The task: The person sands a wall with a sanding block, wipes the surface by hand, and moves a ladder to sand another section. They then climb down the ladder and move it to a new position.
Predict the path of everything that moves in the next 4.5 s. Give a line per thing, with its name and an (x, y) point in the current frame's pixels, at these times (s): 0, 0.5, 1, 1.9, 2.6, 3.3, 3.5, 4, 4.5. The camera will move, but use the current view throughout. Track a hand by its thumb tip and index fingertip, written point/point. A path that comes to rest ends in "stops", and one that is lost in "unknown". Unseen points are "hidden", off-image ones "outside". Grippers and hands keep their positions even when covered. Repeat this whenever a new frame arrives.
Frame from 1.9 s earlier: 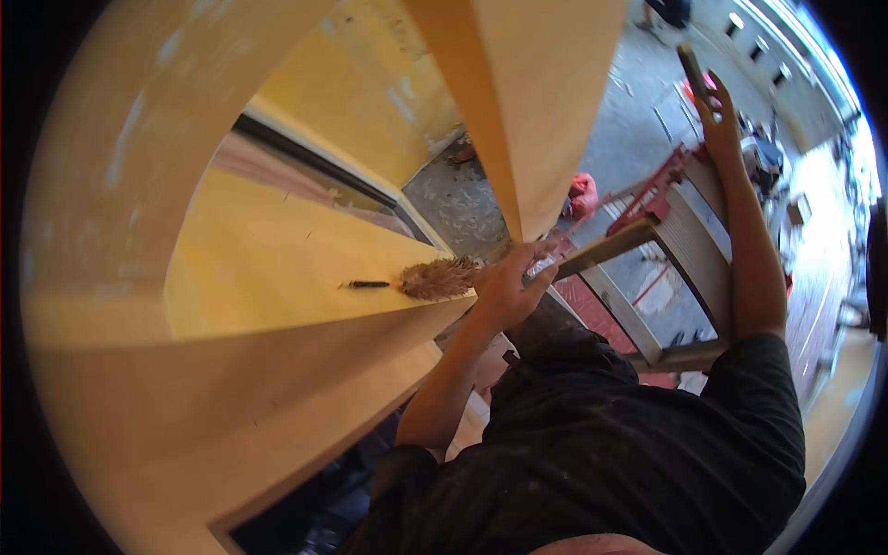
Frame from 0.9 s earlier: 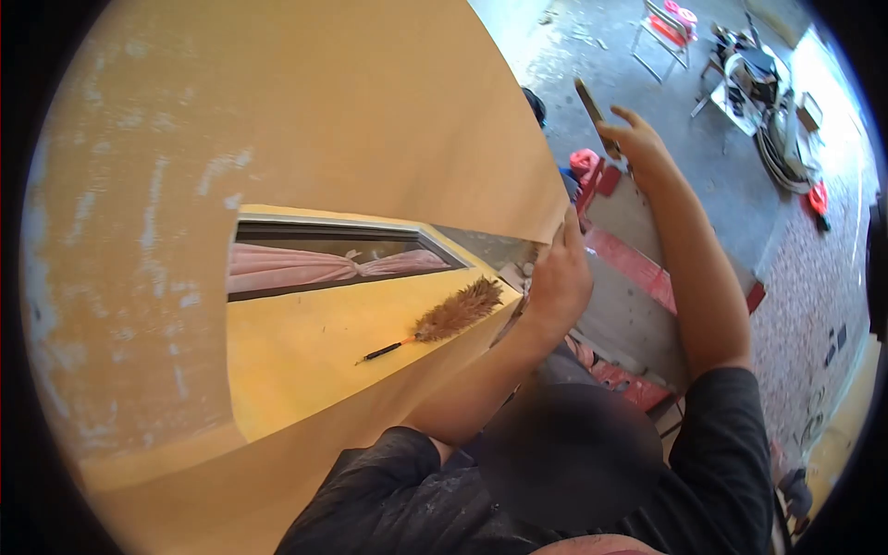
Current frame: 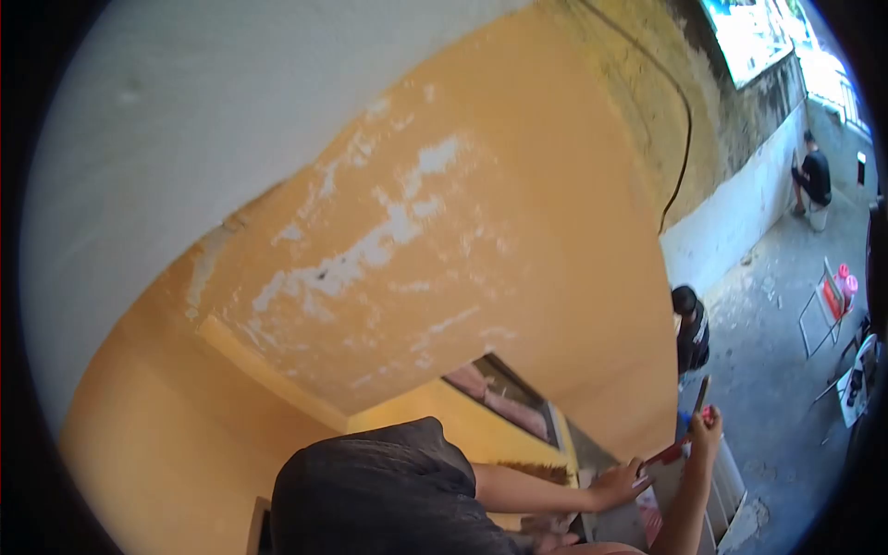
dark sanding block: (701, 398) (704, 398) (704, 396) (704, 409) (554, 383) (528, 364) (529, 329) (734, 376) (729, 387)
left hand: (649, 476)/(639, 459) (653, 477)/(642, 462) (652, 477)/(639, 457) (507, 400)/(506, 386) (447, 365)/(431, 348) (450, 369)/(435, 349) (443, 381)/(418, 362) (597, 442)/(601, 423) (654, 483)/(652, 455)
right hand: (695, 411)/(708, 402) (697, 414)/(712, 405) (697, 413)/(709, 404) (706, 412)/(713, 402) (550, 408)/(561, 382) (524, 380)/(523, 360) (533, 360)/(534, 335) (722, 399)/(741, 376) (725, 396)/(744, 378)

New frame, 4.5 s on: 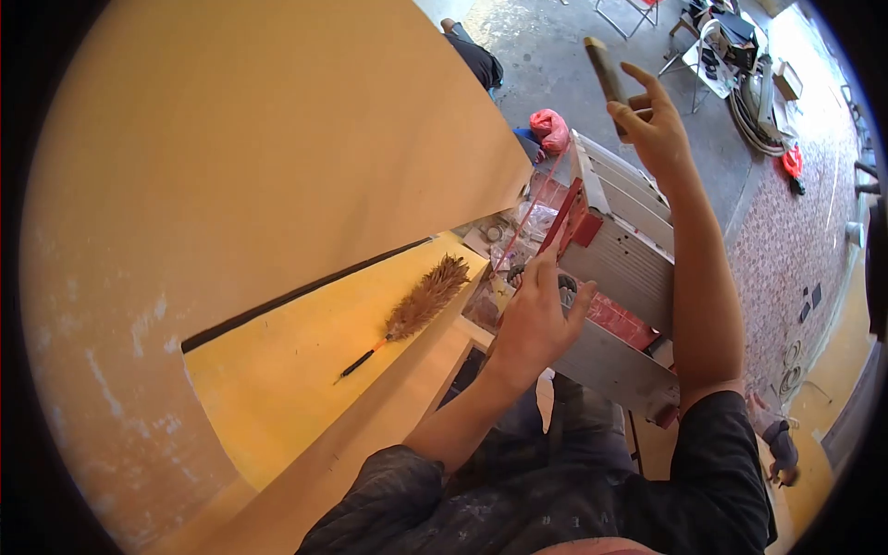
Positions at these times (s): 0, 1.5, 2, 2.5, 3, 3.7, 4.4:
dark sanding block: (608, 86) (631, 93) (645, 92) (646, 113) (633, 107) (617, 101) (557, 108)
left hand: (590, 287)/(552, 244) (547, 268)/(567, 296) (546, 267)/(550, 298) (548, 270)/(562, 303) (548, 264)/(564, 300) (557, 306)/(554, 275) (549, 308)/(535, 297)
right hand: (613, 101)/(625, 66) (634, 109)/(645, 80) (645, 110)/(656, 82) (636, 112)/(650, 82) (641, 123)/(651, 97) (618, 108)/(611, 77) (573, 130)/(566, 101)

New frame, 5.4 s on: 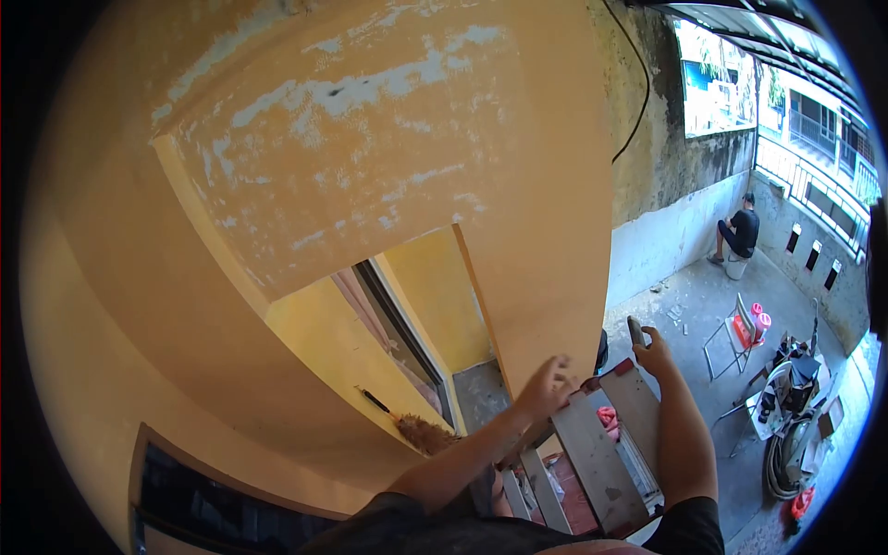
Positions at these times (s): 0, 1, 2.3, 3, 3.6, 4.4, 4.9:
dark sanding block: (635, 334) (630, 327) (632, 320) (558, 95) (505, 19) (493, 7) (496, 30)
left hand: (573, 376)/(566, 357) (459, 121)/(459, 113) (438, 71)/(435, 64) (473, 35)/(469, 10) (461, 26)/(454, 5) (455, 23)/(451, 12) (451, 24)/(444, 15)
right hand: (634, 347)/(642, 331) (633, 346)/(637, 330) (634, 338)/(641, 318) (560, 121)/(566, 88) (502, 50)/(508, 24) (494, 37)/(499, 12) (492, 51)/(498, 27)

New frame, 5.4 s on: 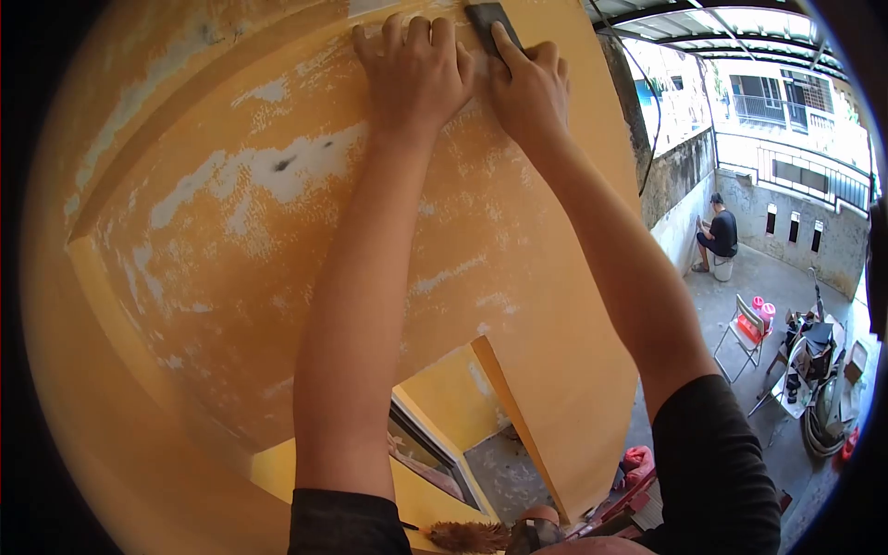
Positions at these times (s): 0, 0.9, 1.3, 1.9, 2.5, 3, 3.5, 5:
dark sanding block: (491, 29) (486, 24) (493, 61) (487, 52) (497, 68) (497, 64) (484, 27) (485, 28)
left hand: (455, 46)/(440, 37) (449, 48)/(437, 41) (444, 51)/(433, 43) (448, 49)/(435, 40) (444, 37)/(430, 16) (447, 39)/(433, 21) stops
right hand: (495, 69)/(499, 35) (490, 68)/(495, 34) (490, 94)/(494, 58) (486, 80)/(489, 46) (495, 77)/(501, 43) (498, 83)/(499, 48) (486, 61)/(491, 29) (486, 58)/(493, 26)

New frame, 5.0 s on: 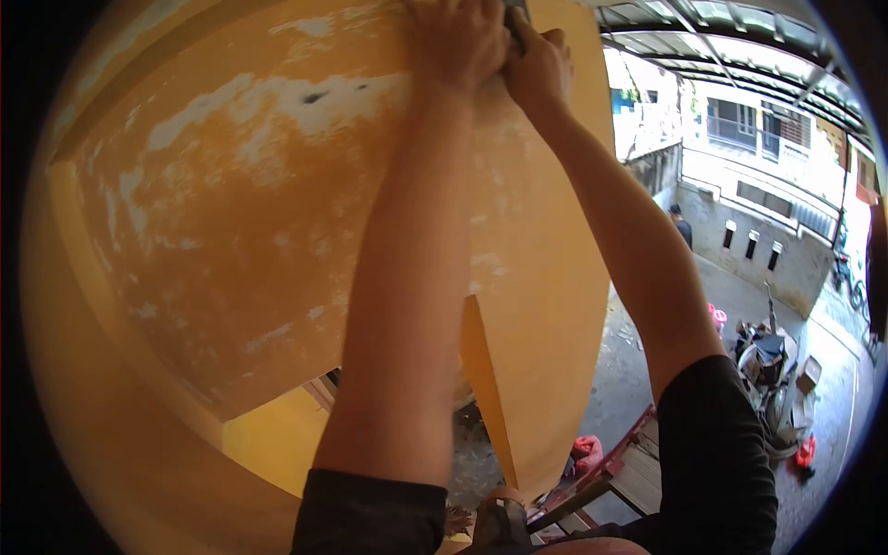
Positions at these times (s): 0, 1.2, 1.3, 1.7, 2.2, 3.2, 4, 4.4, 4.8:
dark sanding block: (516, 17) (591, 362) (593, 362) (581, 371) (581, 381) (588, 390) stops
left hand: (493, 23)/(479, 4) (481, 43)/(476, 13) (496, 55)/(488, 15) (506, 39)/(498, 2) (532, 63)/(523, 27) (542, 312)/(546, 271) (471, 205)/(468, 150) (445, 43)/(416, 1) (435, 140)/(410, 86)
right hand: (511, 43)/(522, 17) (601, 376)/(595, 348) (602, 375)/(596, 347) (588, 379)/(586, 356) (584, 392)/(583, 365) (598, 396)/(591, 371) stops

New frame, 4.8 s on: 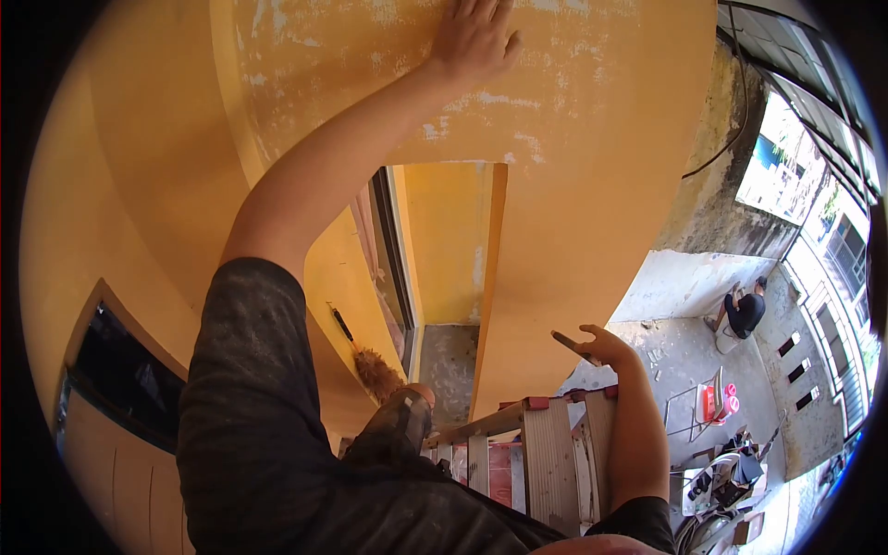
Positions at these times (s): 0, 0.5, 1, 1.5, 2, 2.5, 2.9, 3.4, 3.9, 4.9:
left hand: (514, 29)/outside (495, 87)/(490, 44) (469, 167)/(467, 122) (440, 164)/(430, 118) (384, 190)/(366, 149) (364, 138)/(338, 100) (430, 175)/(417, 126) (358, 49)/(348, 9) (365, 17)/outside (380, 119)/(367, 78)

